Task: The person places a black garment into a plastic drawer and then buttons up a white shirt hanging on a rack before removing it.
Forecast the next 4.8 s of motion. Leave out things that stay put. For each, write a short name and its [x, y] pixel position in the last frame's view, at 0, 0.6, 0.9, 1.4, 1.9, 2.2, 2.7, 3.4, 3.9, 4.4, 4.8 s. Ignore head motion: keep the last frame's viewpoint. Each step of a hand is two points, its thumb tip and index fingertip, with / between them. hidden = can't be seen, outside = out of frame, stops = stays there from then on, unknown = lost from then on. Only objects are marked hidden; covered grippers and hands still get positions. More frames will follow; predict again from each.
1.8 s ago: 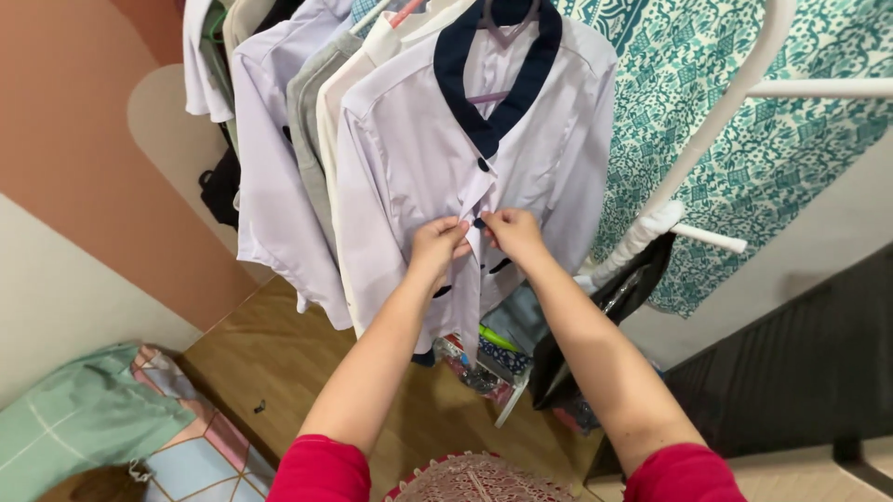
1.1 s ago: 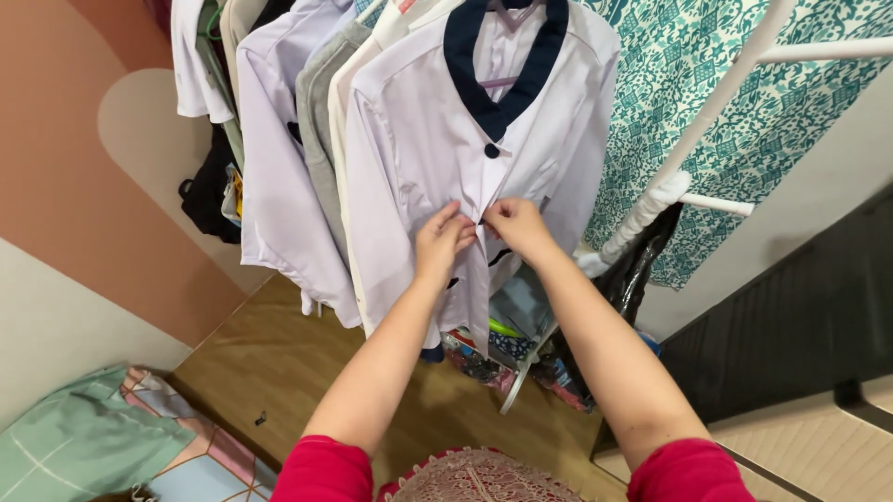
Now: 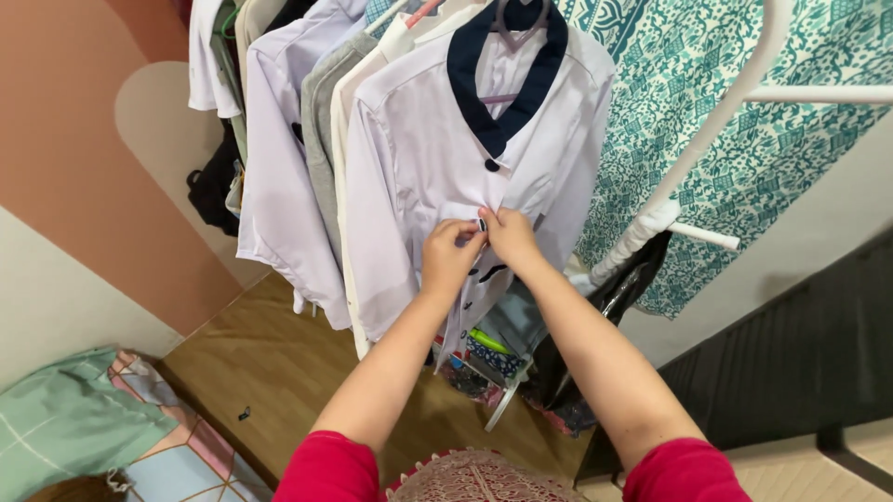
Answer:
white shirt with navy collar: [483, 170] [475, 169] [473, 169] [468, 169] [467, 168] [469, 168] [468, 173] [466, 168] stops
left hand: [486, 234]/[477, 227] [476, 227]/[472, 228] [477, 229]/[472, 232] [479, 227]/[472, 234] [475, 228]/[468, 234] [481, 218]/[470, 217] [462, 224]/[459, 235] [477, 240]/[460, 226] [444, 232]/[449, 232] [469, 260]/[458, 259] [476, 257]/[468, 258]
right hand: [481, 209]/[489, 231] [472, 205]/[482, 229] [470, 203]/[478, 220] [465, 205]/[474, 222] [463, 208]/[470, 220] [466, 204]/[476, 223] [471, 220]/[485, 229] [486, 203]/[465, 223] [467, 266]/[468, 264] [490, 257]/[491, 259] [490, 259]/[493, 260]

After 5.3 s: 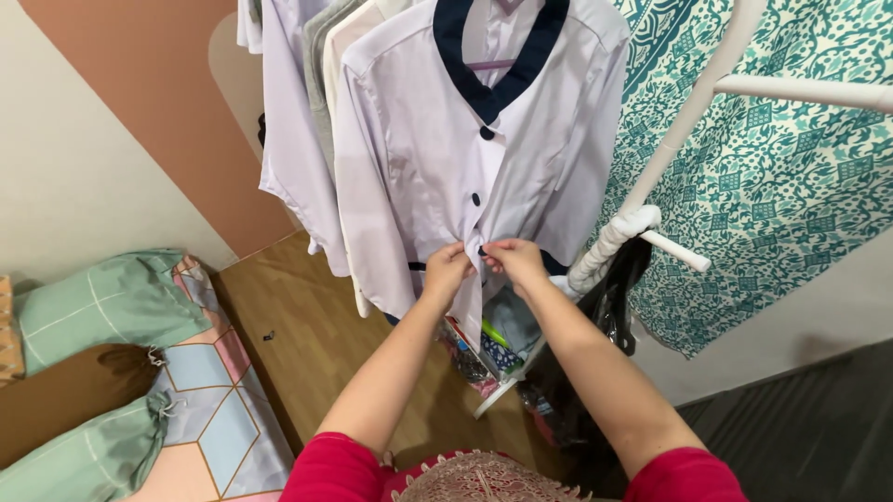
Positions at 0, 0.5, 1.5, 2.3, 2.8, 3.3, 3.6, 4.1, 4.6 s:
left hand: [474, 251]/[470, 244] [469, 259]/[457, 242] [461, 264]/[457, 263] [462, 256]/[459, 254] [466, 255]/[466, 251] [453, 242]/[452, 238] [450, 245]/[449, 243] [449, 236]/[451, 240] [456, 250]/[457, 252]
right hand: [483, 247]/[486, 247] [470, 258]/[475, 247] [462, 244]/[469, 246] [466, 244]/[474, 247] [465, 238]/[472, 243] [449, 238]/[456, 246] [458, 245]/[470, 246] [452, 246]/[463, 246] [462, 254]/[473, 252]

